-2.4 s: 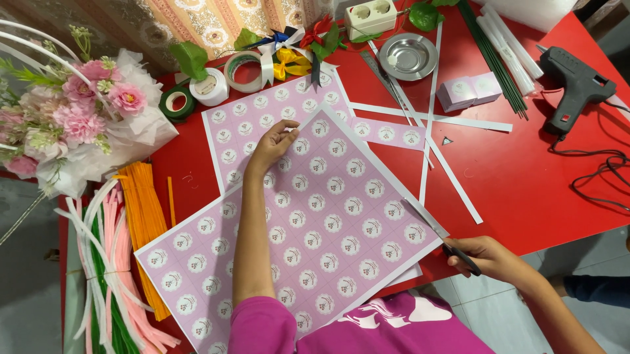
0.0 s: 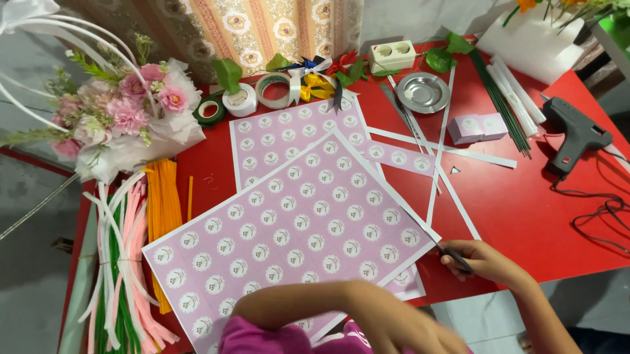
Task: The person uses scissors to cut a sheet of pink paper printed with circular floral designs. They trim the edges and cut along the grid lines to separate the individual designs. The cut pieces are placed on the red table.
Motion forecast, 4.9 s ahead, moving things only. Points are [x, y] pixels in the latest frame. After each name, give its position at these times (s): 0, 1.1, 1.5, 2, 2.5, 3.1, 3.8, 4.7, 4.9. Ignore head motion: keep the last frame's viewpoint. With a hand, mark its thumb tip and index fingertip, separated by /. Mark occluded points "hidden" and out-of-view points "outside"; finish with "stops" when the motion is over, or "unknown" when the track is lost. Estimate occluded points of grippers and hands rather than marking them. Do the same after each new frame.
black-handled scissors: [441, 247] [430, 261] [432, 253] [425, 244] [428, 249] [422, 243] stops
right hand: [444, 259]/[431, 257] [433, 279]/[423, 254] [437, 269]/[416, 263] [433, 251]/[409, 250] [431, 269]/[404, 247] [422, 265]/[407, 248] stops

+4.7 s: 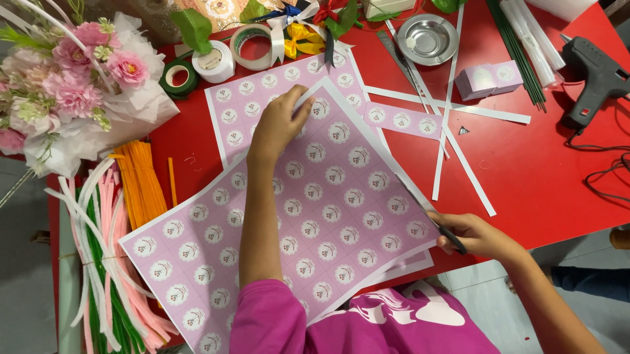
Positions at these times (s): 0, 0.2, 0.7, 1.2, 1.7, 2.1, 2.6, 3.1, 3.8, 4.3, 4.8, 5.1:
black-handled scissors: [433, 217] [433, 217] [434, 216] [432, 215] [432, 215] [431, 214] [429, 210] [428, 208] [427, 209] [426, 208] [423, 203] [423, 203]
left hand: [314, 100]/[310, 95] [316, 99]/[312, 94] [314, 97]/[310, 92] [314, 97]/[310, 92] [313, 98]/[310, 93] [313, 98]/[309, 93] [318, 99]/[315, 93] [316, 99]/[313, 94] [318, 101]/[313, 92] [325, 115]/[312, 93] stops
right hand: [434, 244]/[419, 219] [435, 245]/[416, 223] [432, 241]/[422, 236] [431, 241]/[421, 231] [432, 241]/[419, 222] [432, 243]/[421, 231] [425, 239]/[417, 227] [426, 236]/[421, 229] [425, 235]/[418, 226] [420, 238]/[406, 213] [419, 231]/[414, 221] [421, 231]/[414, 221]

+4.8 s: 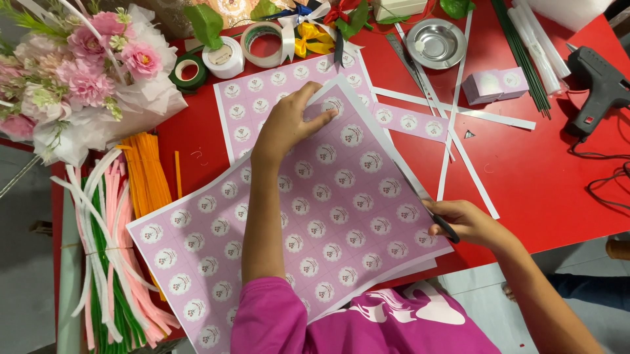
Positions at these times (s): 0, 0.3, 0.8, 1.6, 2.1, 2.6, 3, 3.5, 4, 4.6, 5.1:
black-handled scissors: [427, 205] [427, 205] [427, 204] [426, 204] [423, 199] [423, 200] [422, 198] [421, 198] [419, 196] stops
right hand: [423, 232]/[417, 222] [424, 232]/[418, 222] [426, 230]/[420, 222] [427, 230]/[420, 221] [417, 227]/[411, 220] [421, 227]/[414, 214] [423, 226]/[414, 208] [422, 226]/[412, 204] [410, 227]/[404, 213] [417, 223]/[412, 213] [418, 224]/[411, 205]

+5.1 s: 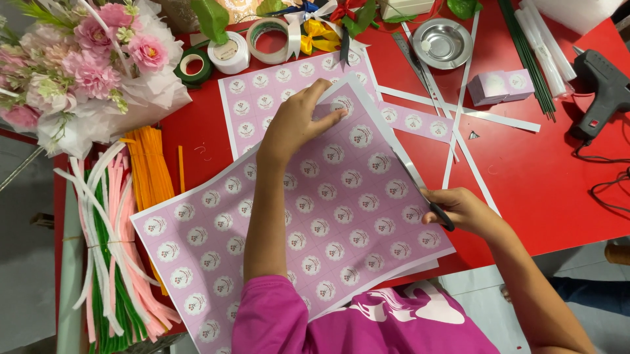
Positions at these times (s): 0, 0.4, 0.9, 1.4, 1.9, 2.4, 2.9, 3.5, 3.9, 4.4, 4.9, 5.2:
black-handled scissors: [422, 192] [423, 191] [419, 185] [419, 185] [418, 183] [416, 181] [416, 181] [416, 180] [415, 177] [412, 172] stops
left hand: [345, 114]/[331, 88] [347, 118]/[332, 88] [349, 123]/[335, 90] [348, 123]/[334, 89] [347, 125]/[334, 90] [348, 124]/[335, 91] [349, 125]/[335, 93] [348, 126]/[335, 92] [350, 128]/[337, 92] stops
right hand: [423, 222]/[416, 202] [422, 220]/[414, 198] [420, 215]/[411, 194] [417, 214]/[411, 193] [416, 214]/[410, 193] [416, 211]/[407, 192] [413, 210]/[408, 190] [413, 208]/[408, 188] [406, 208]/[402, 189] [406, 201]/[404, 187] stops

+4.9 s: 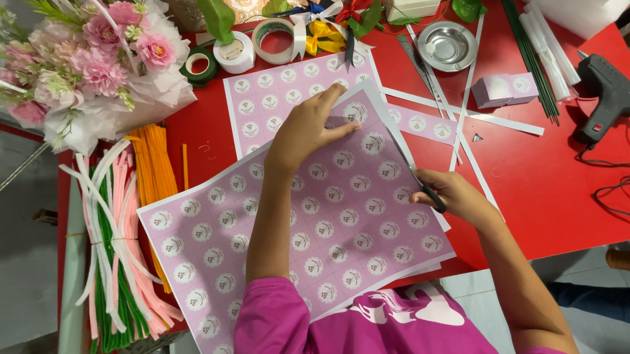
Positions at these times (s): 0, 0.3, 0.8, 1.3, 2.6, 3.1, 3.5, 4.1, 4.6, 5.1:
black-handled scissors: [416, 173] [416, 173] [414, 169] [414, 168] [411, 164] [410, 164] [409, 161] [409, 159] stops
left hand: [358, 129]/[346, 94] [357, 129]/[345, 94] [362, 132]/[351, 97] [362, 133]/[348, 98] [365, 135]/[350, 101] [365, 135]/[349, 101] [365, 137]/[350, 102] [368, 137]/[351, 102] stops
right hand: [410, 199]/[409, 186] [409, 199]/[407, 185] [405, 197]/[403, 182] [404, 194]/[408, 185] [398, 185]/[406, 182] [400, 186]/[408, 182] [399, 189]/[401, 176] [395, 181]/[401, 176] [397, 181]/[407, 177] [393, 178]/[403, 174]

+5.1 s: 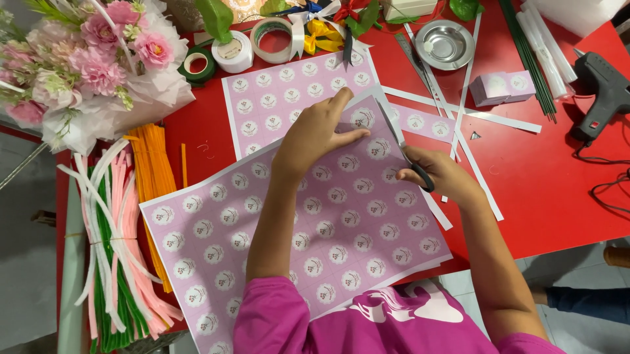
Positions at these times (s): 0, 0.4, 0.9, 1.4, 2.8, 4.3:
pink sheet with circular floral designs: [305, 216] [305, 217] [305, 217] [306, 217] [307, 220] [408, 182]
black-handled scissors: [406, 152] [405, 152] [405, 151] [404, 147] [403, 143] [556, 185]
left hand: [368, 136]/[352, 103] [368, 136]/[352, 103] [367, 136]/[351, 102] [369, 138]/[354, 105] [375, 142]/[362, 109] [376, 309]/[373, 267]
right hand: [391, 175]/[401, 171] [390, 176]/[403, 173] [391, 176]/[404, 172] [389, 173]/[405, 167] [386, 166]/[403, 162] [534, 185]/[524, 163]

